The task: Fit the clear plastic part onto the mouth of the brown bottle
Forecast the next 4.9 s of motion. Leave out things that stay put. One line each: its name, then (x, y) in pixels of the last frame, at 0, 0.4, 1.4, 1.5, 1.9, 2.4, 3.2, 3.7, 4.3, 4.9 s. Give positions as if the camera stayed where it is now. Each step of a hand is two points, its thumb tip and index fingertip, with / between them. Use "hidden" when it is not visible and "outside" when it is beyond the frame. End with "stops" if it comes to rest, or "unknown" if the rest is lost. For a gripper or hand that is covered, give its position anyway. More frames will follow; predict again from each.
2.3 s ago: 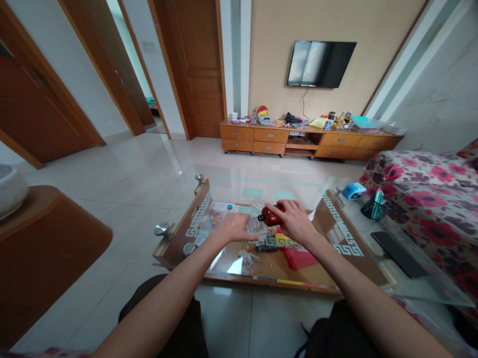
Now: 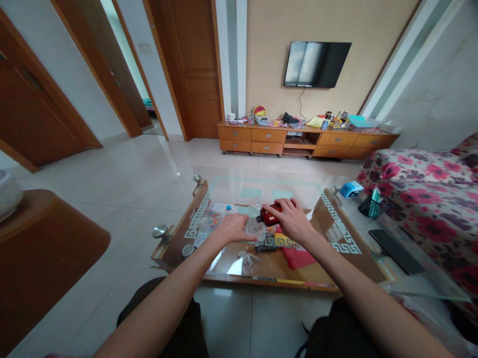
brown bottle: (270, 215) (269, 215) (297, 199) (300, 198) (313, 192) (315, 191) (284, 180) (268, 186) (249, 205) (250, 208)
clear glass cup: (255, 225) (254, 225) (267, 222) (268, 222) (265, 218) (263, 224) stops
clear glass cup: (212, 221) (212, 221) (212, 221) (212, 221) (212, 221) (212, 221) (230, 226) (240, 229) (233, 225) (236, 223)
left hand: (257, 239)/(246, 225) (257, 240)/(246, 225) (273, 235)/(266, 223) (276, 233)/(269, 224) (284, 227)/(277, 224) (276, 208)/(269, 196) (260, 214)/(254, 201) (239, 229)/(238, 212) (226, 228)/(224, 214) (228, 228)/(225, 213)
right hand: (282, 219)/(264, 205) (280, 223)/(266, 204) (293, 211)/(303, 185) (296, 210)/(307, 185) (305, 204)/(325, 179) (307, 200)/(327, 178) (277, 189)/(294, 169) (262, 197)/(273, 174) (255, 217)/(247, 192) (260, 215)/(249, 195)

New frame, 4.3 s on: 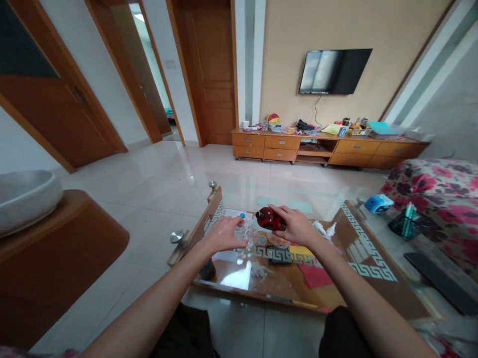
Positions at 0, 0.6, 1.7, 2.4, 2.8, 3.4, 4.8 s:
right hand: (277, 232)/(269, 205) (281, 230)/(271, 208) (280, 228)/(266, 211) (282, 225)/(263, 211) stops

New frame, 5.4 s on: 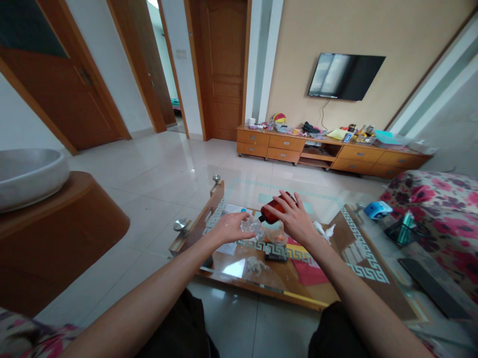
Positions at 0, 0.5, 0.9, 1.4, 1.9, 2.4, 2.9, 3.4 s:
brown bottle: (274, 210) (274, 210) (274, 210) (274, 211) (271, 210) (272, 211) (274, 211) (314, 210)
clear glass cup: (252, 228) (253, 228) (253, 228) (252, 228) (250, 229) (251, 229) (254, 229) (268, 233)
left hand: (255, 235)/(251, 217) (255, 236)/(251, 217) (255, 236)/(252, 217) (255, 237)/(251, 217) (254, 238)/(249, 220) (253, 238)/(250, 220) (256, 239)/(252, 222) (266, 242)/(263, 223)
right hand: (287, 216)/(266, 206) (286, 216)/(265, 207) (286, 217)/(265, 207) (282, 216)/(263, 208) (279, 218)/(259, 210) (283, 219)/(262, 209) (285, 221)/(274, 202) (312, 222)/(320, 201)

